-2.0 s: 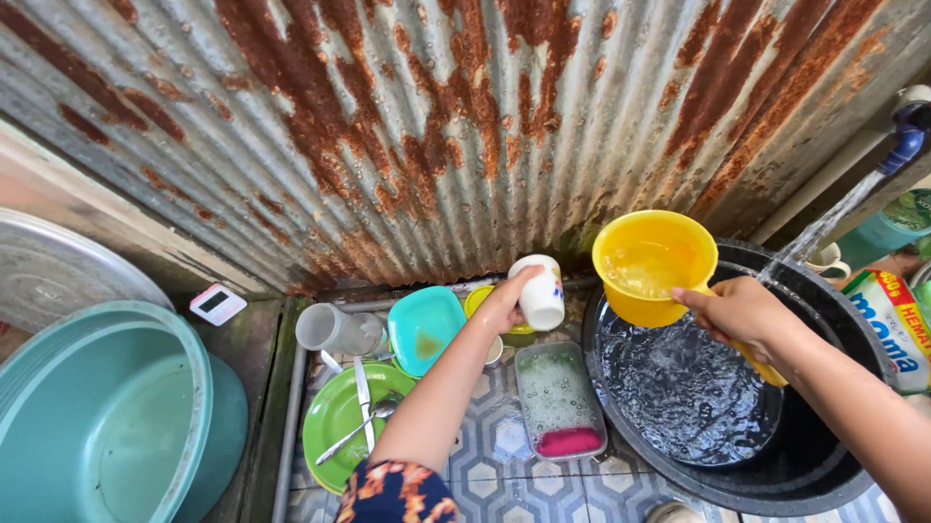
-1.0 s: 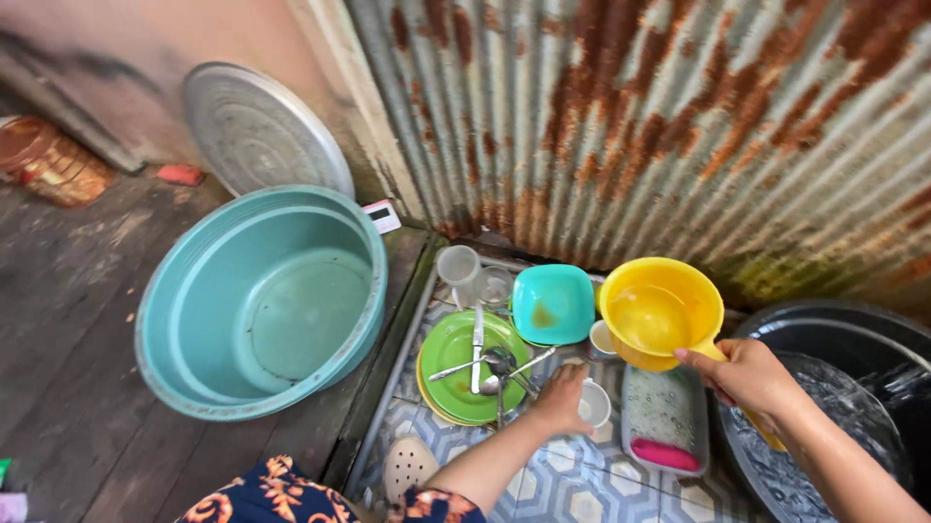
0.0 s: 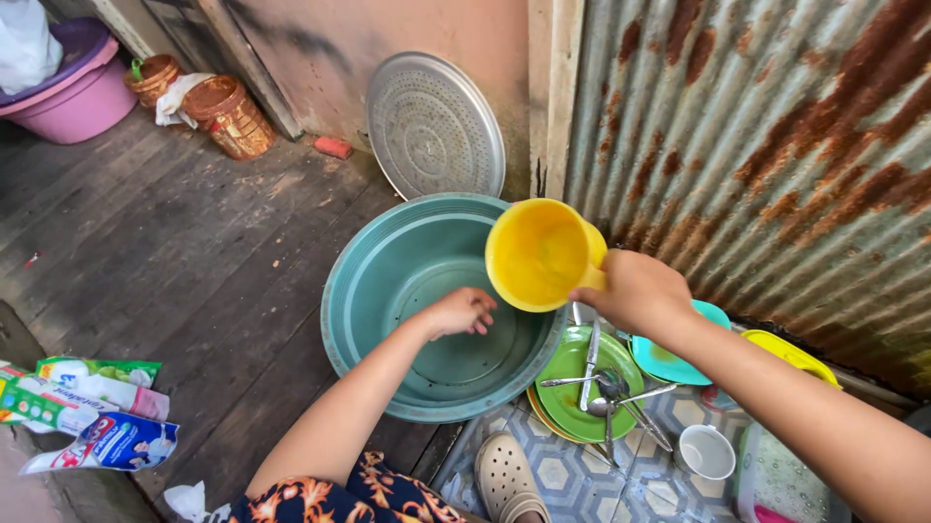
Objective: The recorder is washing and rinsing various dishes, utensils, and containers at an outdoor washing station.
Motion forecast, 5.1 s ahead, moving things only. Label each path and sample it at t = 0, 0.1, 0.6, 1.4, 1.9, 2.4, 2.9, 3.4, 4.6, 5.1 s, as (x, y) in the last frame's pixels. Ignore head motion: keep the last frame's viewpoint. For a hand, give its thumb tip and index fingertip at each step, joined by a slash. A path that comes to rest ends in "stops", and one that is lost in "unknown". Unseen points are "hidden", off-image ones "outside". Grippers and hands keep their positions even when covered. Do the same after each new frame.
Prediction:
yellow plastic water dipper: (543, 256) (514, 253) (432, 248) (520, 255) (711, 289) (809, 324) (834, 282) outside hidden outside
large teal plastic basin: (444, 308) (444, 308) (443, 293) (468, 304) (620, 350) (874, 430) (841, 426) (827, 418) (905, 466) (875, 454)
left hand: (488, 305)/(497, 311) (470, 295)/(477, 300) (442, 319)/(446, 307) (365, 315)/(359, 290) (454, 326)/(449, 293) (605, 375)/(610, 338) (606, 391)/(608, 346) (609, 387)/(614, 353) (686, 411)/(695, 376) (701, 416)/(712, 379)
right hand: (571, 298)/(609, 288) (539, 293)/(572, 274) (457, 284)/(477, 264) (545, 296)/(583, 290) (728, 339)/(773, 325) (801, 365)/(810, 352) (830, 366)/(833, 368) outside outside outside/(855, 494)

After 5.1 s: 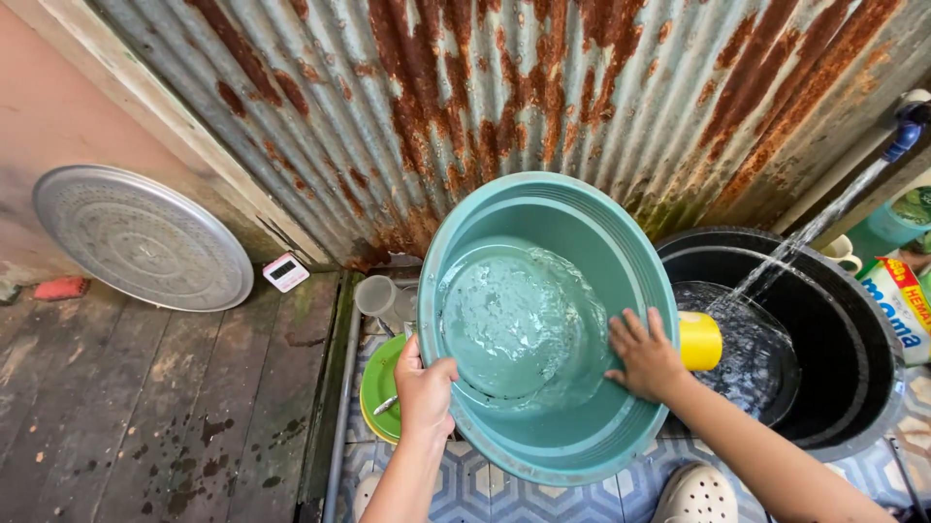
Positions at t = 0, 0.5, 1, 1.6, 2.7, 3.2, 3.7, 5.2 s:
large teal plastic basin: (545, 327) (534, 314) (588, 320) (596, 328) (586, 330) (595, 328) (588, 329) (408, 291)
left hand: (455, 367)/(448, 333) (432, 362)/(425, 337) (455, 358)/(449, 323) (463, 359)/(457, 326) (454, 356)/(451, 327) (459, 357)/(457, 323) (457, 355)/(453, 327) (400, 390)/(394, 386)
right hand: (607, 375)/(613, 333) (546, 363)/(542, 352) (516, 389)/(485, 366) (509, 337)/(488, 305) (513, 395)/(485, 373) (477, 320)/(485, 276) (633, 342)/(633, 333) (459, 367)/(452, 354)

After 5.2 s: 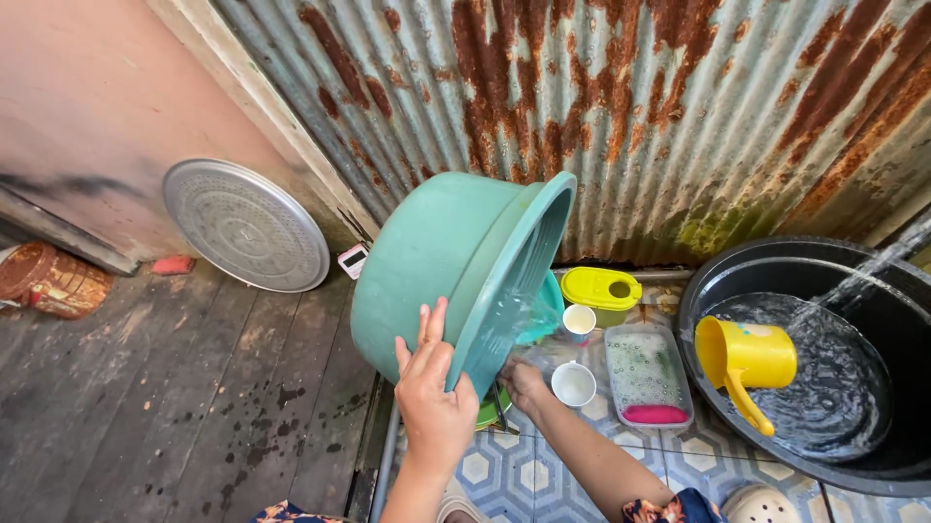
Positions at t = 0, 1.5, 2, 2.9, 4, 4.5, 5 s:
yellow plastic water dipper: (746, 356) (864, 402) (748, 305) (684, 196) (847, 397) (731, 293) (608, 202)
large teal plastic basin: (463, 288) (516, 315) (525, 310) (605, 335) (526, 310) (519, 317) (531, 313)
left hand: (454, 374)/(450, 368) (408, 365)/(397, 344) (418, 359)/(410, 337) (476, 374)/(472, 341) (420, 364)/(413, 336) (423, 363)/(414, 333) (432, 357)/(423, 327)
right hand: (502, 369)/(497, 355) (798, 405)/(817, 413) (792, 334)/(781, 346) (699, 255)/(714, 252) (801, 411)/(818, 408) (773, 314)/(764, 326) (641, 261)/(663, 258)

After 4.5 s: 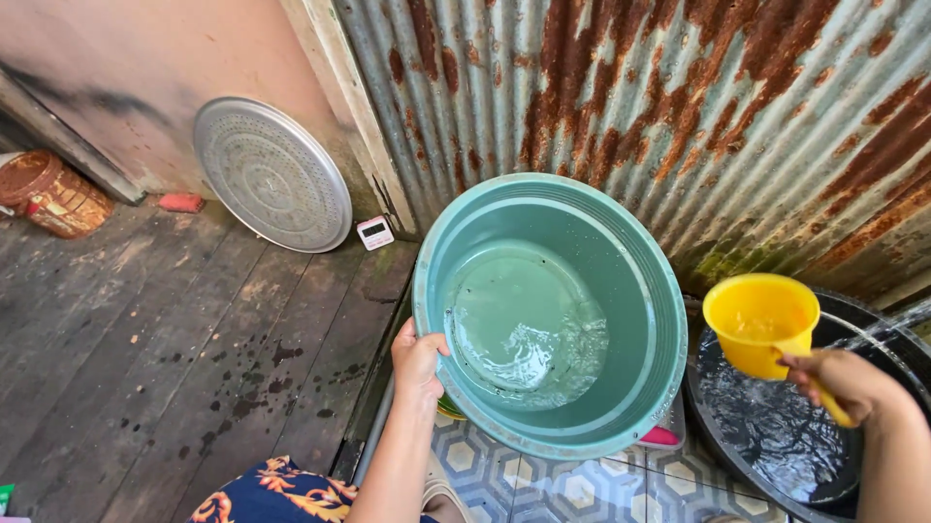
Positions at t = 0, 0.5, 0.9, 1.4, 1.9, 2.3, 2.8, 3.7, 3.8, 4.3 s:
yellow plastic water dipper: (761, 325) (679, 214) (597, 220) (831, 393) (801, 413) stops
large teal plastic basin: (548, 315) (561, 313) (550, 318) (534, 314) (505, 296) (497, 287) (523, 271) (512, 274) (476, 277) (340, 336)
left hand: (447, 345)/(441, 315) (456, 341)/(451, 310) (454, 341)/(448, 310) (448, 341)/(439, 320) (468, 345)/(463, 344) (485, 360)/(472, 352) (502, 374)/(497, 365) (448, 339)/(448, 323) (372, 315)/(375, 269) (228, 396)/(205, 407)
right hand: (788, 353)/(777, 364) (682, 280)/(703, 280) (629, 308)/(635, 297) (804, 394)/(826, 392) (586, 362)/(574, 361) (540, 360)/(542, 356) (536, 346)/(526, 344) (536, 343)/(527, 349) (526, 340)/(523, 347) (442, 310)/(439, 298)

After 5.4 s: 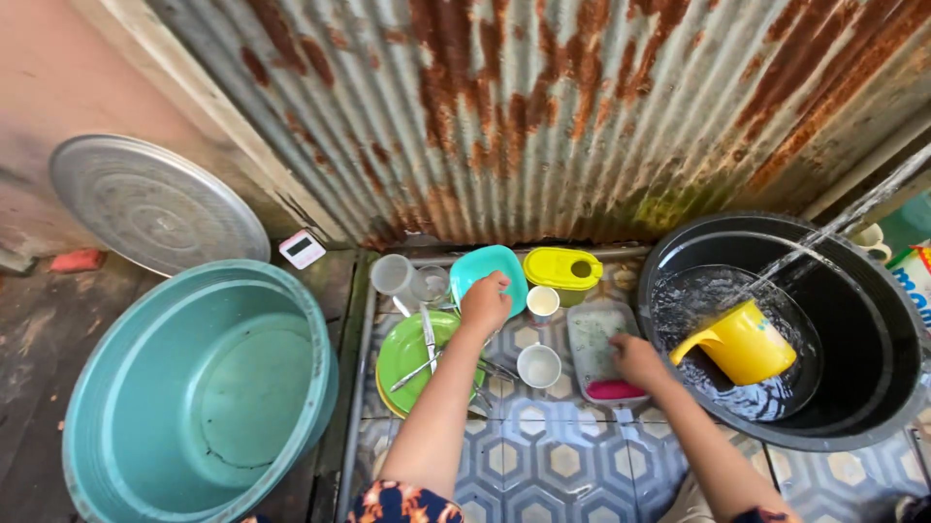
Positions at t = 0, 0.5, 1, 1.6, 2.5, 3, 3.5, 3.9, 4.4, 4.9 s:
white cup with JTX logo: (538, 366) (557, 360) (548, 359) (535, 344) (529, 347) (526, 341) (543, 339) (559, 343) (555, 368) (568, 352)
pink sponge: (614, 389) (607, 393) (596, 346) (606, 372) (607, 353) (597, 347) (583, 339) (567, 330) (538, 320) (596, 361)
left hand: (506, 297)/(507, 285) (553, 376)/(540, 353) (556, 395)/(533, 347) (516, 342)/(524, 338) (509, 338)/(535, 340) (502, 331)/(531, 334) (509, 324)/(549, 328) (532, 322)/(566, 324) (528, 339)/(559, 341) (566, 391)/(568, 327)
right hand: (611, 356)/(611, 341) (595, 406)/(608, 384) (586, 369)/(595, 334) (598, 399)/(588, 377) (589, 394)/(596, 351) (596, 370)/(595, 345) (618, 382)/(621, 381) (548, 343)/(548, 315) (529, 349)/(520, 337) (567, 369)/(553, 356)

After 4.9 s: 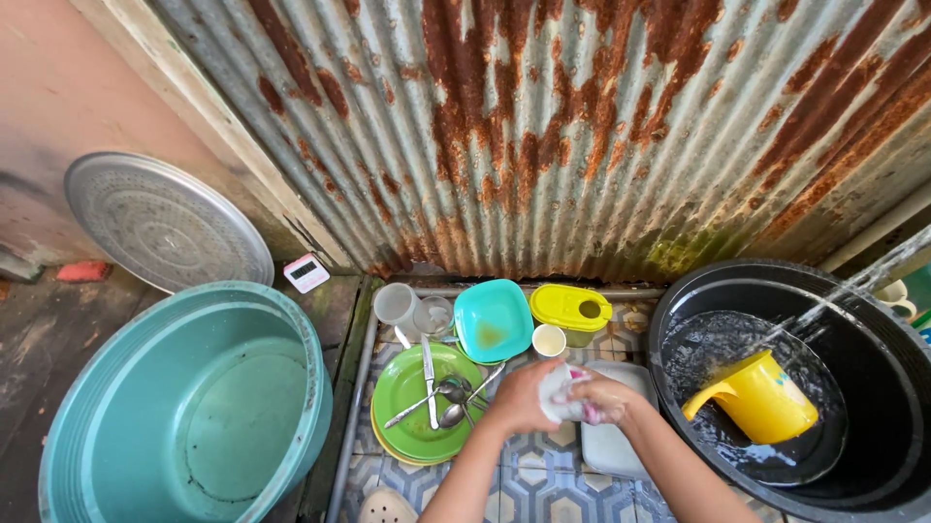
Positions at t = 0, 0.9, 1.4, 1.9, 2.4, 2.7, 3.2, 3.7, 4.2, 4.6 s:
white cup with JTX logo: (560, 392) (536, 385) (530, 384) (532, 389) (534, 374) (528, 382) (527, 382) (531, 384) (545, 381) (536, 365)
pink sponge: (589, 404) (549, 414) (546, 417) (552, 406) (554, 417) (544, 413) (549, 409) (546, 413) (572, 378) (529, 369)
left hand: (559, 427)/(563, 359) (517, 357)/(525, 351) (508, 358)/(518, 354) (510, 359)/(519, 351) (510, 348)/(525, 351) (506, 360)/(516, 355) (509, 363)/(521, 353) (512, 354)/(519, 351) (529, 361)/(537, 358) (531, 356)/(558, 354)
right hand: (560, 402)/(547, 386) (526, 407)/(521, 379) (532, 399)/(529, 382) (560, 368)/(534, 364) (532, 387)/(529, 367) (527, 397)/(522, 372) (547, 379)/(529, 367) (537, 392)/(525, 381) (555, 404)/(546, 368) (517, 369)/(522, 357)

